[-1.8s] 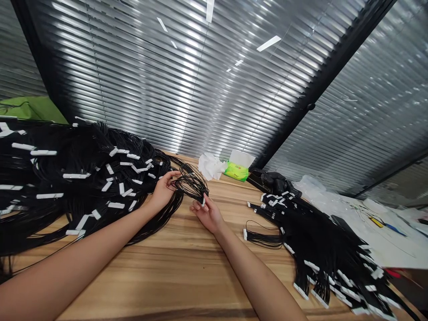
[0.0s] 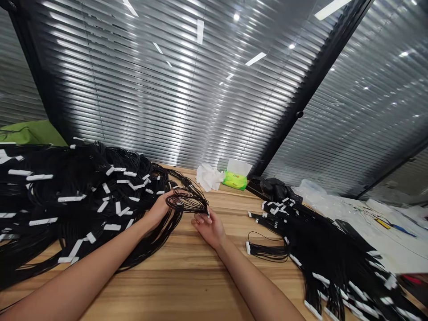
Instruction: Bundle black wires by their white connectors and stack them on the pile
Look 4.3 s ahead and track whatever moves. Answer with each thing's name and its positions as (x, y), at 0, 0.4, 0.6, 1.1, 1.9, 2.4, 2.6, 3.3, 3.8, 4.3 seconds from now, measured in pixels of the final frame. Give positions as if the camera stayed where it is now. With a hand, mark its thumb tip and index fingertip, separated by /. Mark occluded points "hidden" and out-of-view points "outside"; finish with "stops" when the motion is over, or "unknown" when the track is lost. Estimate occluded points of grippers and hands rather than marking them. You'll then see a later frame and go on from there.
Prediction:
black wire bundle with white connectors: (189, 200) (185, 203) (181, 211) (175, 217) (198, 194) (200, 195) (199, 195) (200, 196) (198, 194) (190, 194)
left hand: (182, 198)/(185, 194) (181, 199)/(182, 196) (183, 207)/(184, 201) (189, 212)/(191, 211) (183, 196)/(185, 189) (188, 204)/(189, 205) (190, 209)/(191, 208) (190, 208)/(190, 209) (185, 201)/(187, 206) (181, 196)/(180, 193)
right hand: (205, 203)/(211, 219) (202, 205)/(205, 219) (198, 210)/(201, 223) (192, 218)/(195, 228) (205, 203)/(205, 212) (203, 204)/(201, 215) (202, 205)/(201, 215) (202, 205)/(201, 215) (206, 203)/(207, 213) (202, 207)/(204, 220)

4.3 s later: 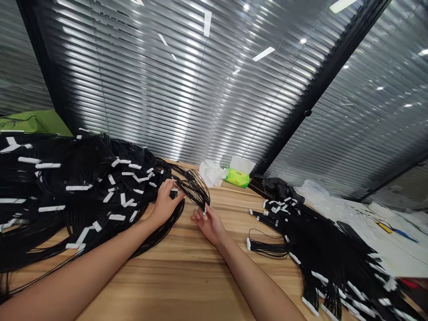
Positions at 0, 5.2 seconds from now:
black wire bundle with white connectors: (193, 188) (206, 191)
right hand: (205, 202)/(206, 215) (210, 197)/(208, 206)

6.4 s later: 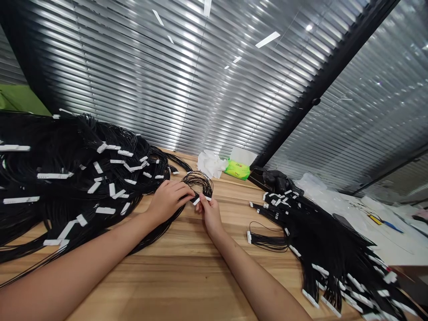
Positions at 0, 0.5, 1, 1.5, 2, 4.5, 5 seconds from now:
black wire bundle with white connectors: (199, 185) (199, 185) (198, 186) (198, 186) (200, 182) (170, 198) (172, 198)
left hand: (193, 196)/(193, 195) (192, 195)/(193, 196) (192, 198)/(191, 198) (192, 198)/(189, 201) (185, 186)/(185, 191) unknown
right hand: (201, 192)/(199, 204) (202, 191)/(199, 205) (200, 193)/(199, 205) (199, 193)/(198, 206) (209, 189)/(211, 201) (189, 207)/(185, 215) (185, 210)/(182, 215)

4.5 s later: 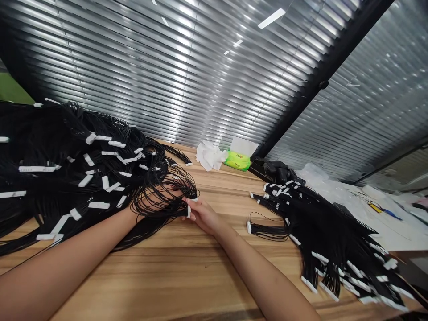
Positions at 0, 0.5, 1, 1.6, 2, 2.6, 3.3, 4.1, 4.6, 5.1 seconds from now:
black wire bundle with white connectors: (166, 191) (168, 190) (170, 184) (171, 184) (171, 184) (171, 184) (172, 184) (184, 178) (201, 175) (196, 178)
right hand: (186, 199)/(183, 207) (182, 202)/(180, 207) (182, 202)/(176, 206) (179, 205)/(174, 207) (179, 204)/(171, 206) (178, 205)/(170, 207) (178, 207)/(172, 208) (191, 194)/(187, 195) (199, 189)/(196, 189) (197, 190)/(194, 192)

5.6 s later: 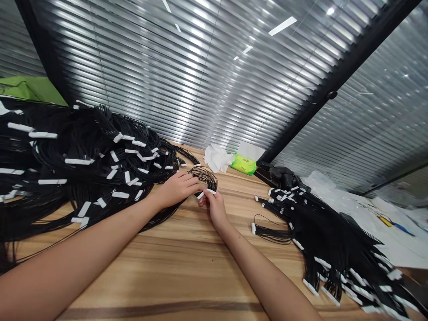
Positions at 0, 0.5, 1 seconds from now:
black wire bundle with white connectors: (203, 179) (204, 179) (211, 175)
left hand: (198, 188)/(199, 188) (199, 189)/(195, 188) (194, 179)/(190, 183)
right hand: (204, 189)/(202, 194) (203, 188)/(201, 192) (214, 183)/(214, 186)

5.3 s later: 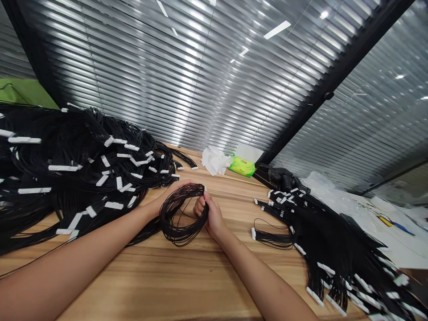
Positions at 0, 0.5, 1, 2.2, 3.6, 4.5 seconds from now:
black wire bundle with white connectors: (183, 213) (185, 214) (184, 213) (185, 216) (197, 193) (179, 182)
left hand: (193, 190)/(195, 183) (197, 194)/(200, 193) unknown
right hand: (207, 189)/(204, 204) (207, 190)/(204, 205) (206, 190)/(204, 205) (210, 188)/(206, 207) (220, 185)/(213, 195) (197, 195)/(197, 191)

